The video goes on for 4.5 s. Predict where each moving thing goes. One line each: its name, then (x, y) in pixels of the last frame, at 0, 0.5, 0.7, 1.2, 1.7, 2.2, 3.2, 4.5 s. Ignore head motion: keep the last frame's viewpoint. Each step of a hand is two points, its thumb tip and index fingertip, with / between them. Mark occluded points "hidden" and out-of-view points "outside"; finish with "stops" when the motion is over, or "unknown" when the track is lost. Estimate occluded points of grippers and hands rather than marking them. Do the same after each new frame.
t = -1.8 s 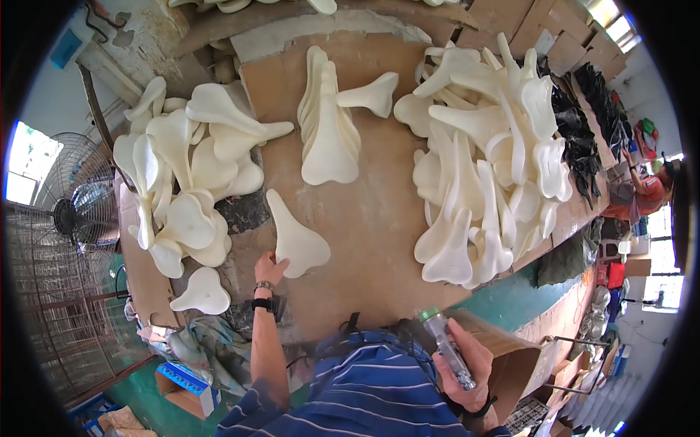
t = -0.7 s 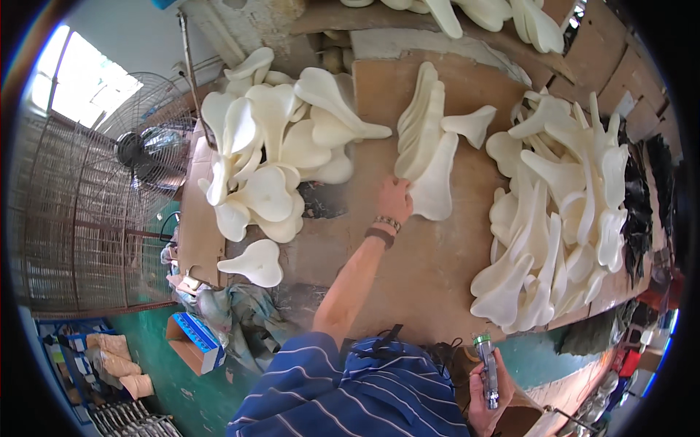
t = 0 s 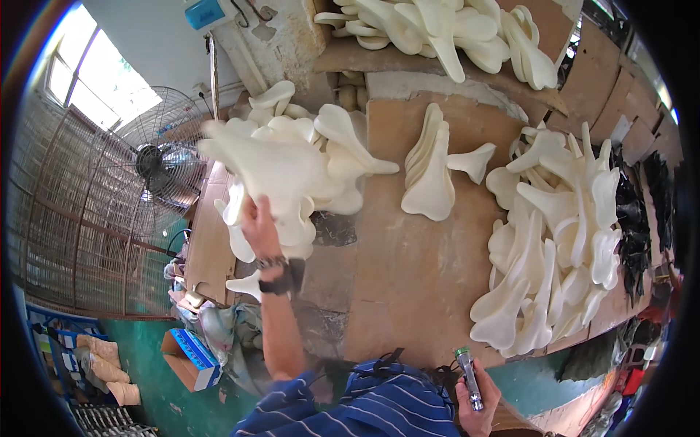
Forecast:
metal spray gun: (469, 378) (474, 377) (472, 375) (473, 378) (479, 378) (479, 380) (487, 384) (484, 389)
white foam saddle pad: (271, 166) (227, 190) stops
white foam saddle pad: (474, 162) (474, 162) (474, 162) (474, 162) (477, 163) (486, 176) stops
left hand: (269, 201)/(266, 197) (384, 243)/(384, 231) (404, 264)/(404, 254) (395, 251)/(395, 243) (439, 178)/(442, 161) (487, 169)/(492, 153) (459, 227)/(468, 210) (404, 202)/(402, 189)
right hand: (462, 384)/(475, 362) (466, 383)/(478, 363) (465, 381)/(476, 361) (464, 386)/(482, 360) (467, 387)/(490, 360) (465, 393)/(494, 362) (473, 393)/(498, 366) (470, 403)/(494, 373)

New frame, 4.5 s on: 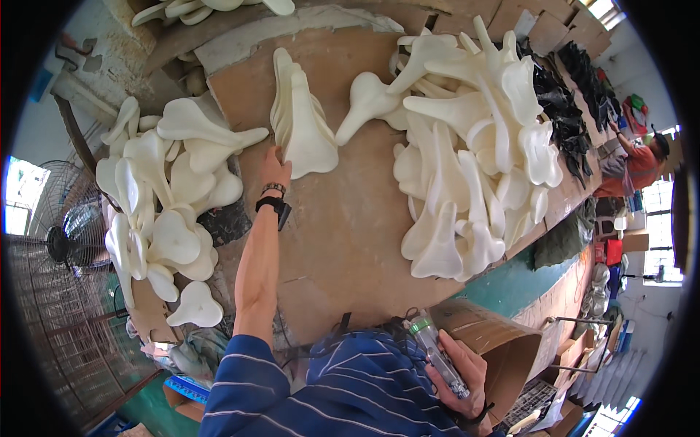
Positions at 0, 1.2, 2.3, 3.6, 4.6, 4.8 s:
metal spray gun: (436, 352) (444, 344) (418, 339) (423, 327) (433, 317) (432, 316)
white foam saddle pad: hidden hidden (296, 118) (273, 194) hidden hidden
white foam saddle pad: hidden hidden hidden (298, 104) (315, 141) (318, 134)
left hand: (287, 163)/(281, 151) (303, 158)/(301, 147) (191, 216)/(181, 208) (255, 215)/(252, 206) (280, 151)/(281, 137) (286, 133)/(289, 122)
right hand: (428, 369)/(440, 333) (434, 352)/(447, 321) (412, 346)/(421, 316) (417, 340)/(429, 305) (426, 329)/(437, 295) (424, 330)/(434, 296)

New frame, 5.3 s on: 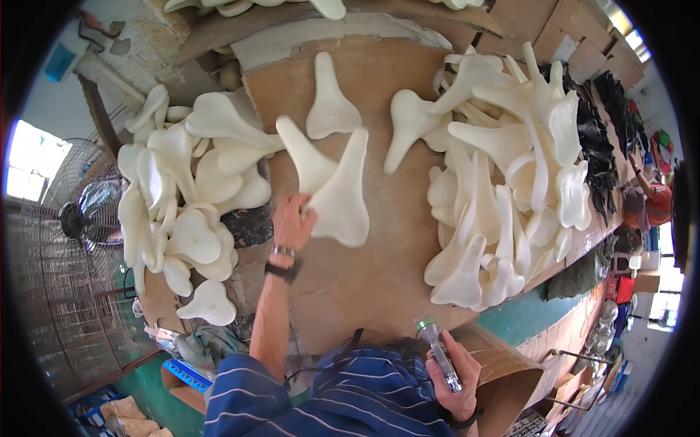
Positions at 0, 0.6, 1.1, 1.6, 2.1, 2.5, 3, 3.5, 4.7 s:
metal spray gun: (439, 353) (457, 374) (417, 318) (401, 299) (389, 284) (389, 284) (389, 284) hidden (396, 285)
white foam saddle pad: (342, 201) (317, 264) (318, 263) (377, 283) (412, 310) (406, 311) (401, 321) (361, 326) (198, 290)
white foam saddle pad: (308, 164) (285, 245) (285, 243) (314, 254) (316, 248) (317, 250) (324, 269) (336, 295) (223, 302)
left hand: (311, 212)/(307, 199) (296, 281)/(291, 271) (296, 281)/(291, 271) (345, 306)/(340, 289) (313, 261)/(299, 255) (314, 262)/(311, 255) (319, 281)/(317, 269) (336, 320)/(340, 305) (200, 302)/(192, 303)
right hand: (430, 361)/(443, 332) (443, 378)/(468, 349) (414, 327)/(426, 295) (389, 308)/(395, 285) (422, 328)/(426, 316) (416, 329)/(421, 316) (414, 337)/(419, 322) (383, 340)/(389, 316) (406, 324)/(415, 310)

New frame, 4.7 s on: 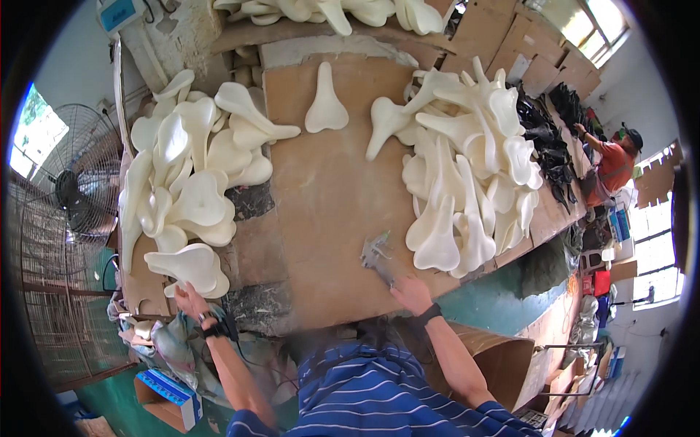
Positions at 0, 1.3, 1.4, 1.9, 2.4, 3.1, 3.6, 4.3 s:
metal spray gun: (377, 258) (268, 222) stops
white foam saddle pad: (326, 106) (326, 106) (319, 105) (307, 132) (463, 142) (540, 139) hidden hidden
left hand: (186, 282)/(177, 286) (281, 292)/(271, 282) (280, 295)/(272, 283) (275, 295)/(267, 281) (267, 288)/(259, 275) (276, 277)/(269, 266) (282, 278)/(280, 271) (253, 371)/(258, 369)
right hand: (392, 291)/(397, 278) (327, 135)/(337, 122) (334, 122)/(344, 112) (323, 163)/(329, 167) (464, 181)/(460, 181) (534, 153)/(533, 155) (479, 192)/(476, 186) (332, 320)/(325, 306)

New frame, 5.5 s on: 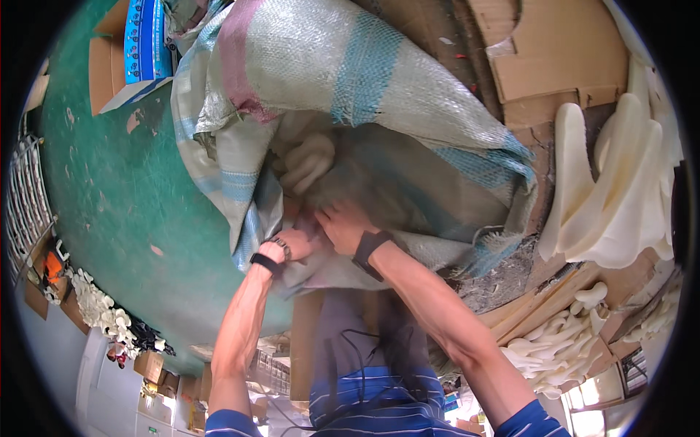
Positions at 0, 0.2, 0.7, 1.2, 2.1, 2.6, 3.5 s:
striped woven sack: (345, 147) (346, 155) (360, 150) (362, 141) stops
bunch of white foam saddle pads: (307, 161) (307, 161) (320, 166) (300, 188) (355, 208) (367, 198) (332, 195)
left hand: (316, 245)/(307, 240) (303, 212)/(291, 201) (314, 186)/(301, 160) (302, 220)/(276, 204) (290, 228)/(297, 219) (324, 190)/(317, 175) (298, 125)/(285, 121)
right hand: (334, 233)/(324, 217) (353, 261)/(351, 261) (349, 223)/(347, 217) (350, 173)/(340, 184) (362, 189)/(353, 177) (370, 181)/(367, 174) (351, 164)/(355, 159)

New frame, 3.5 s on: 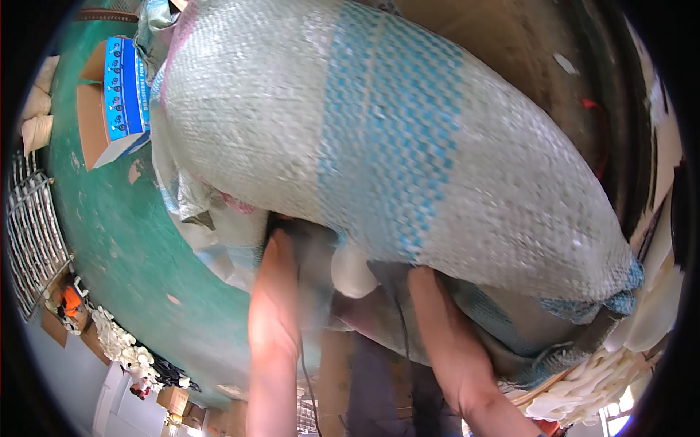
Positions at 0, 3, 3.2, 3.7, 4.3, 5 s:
bunch of white foam saddle pads: (354, 268) (540, 432) (543, 429) outside outside outside
bunch of white foam saddle pads: hidden (556, 397) (557, 396) (557, 396) (553, 374) (544, 377)
white foam saddle pad: hidden (565, 413) outside hidden hidden hidden
left hand: (310, 174)/(295, 169) (538, 431)/(550, 421) outside (572, 403)/(590, 389) (552, 358)/(576, 345) (544, 370)/(564, 344)
right hand: (375, 224)/(380, 215) (543, 422)/(559, 401) (545, 419)/(562, 399) (546, 429)/(564, 410) stops

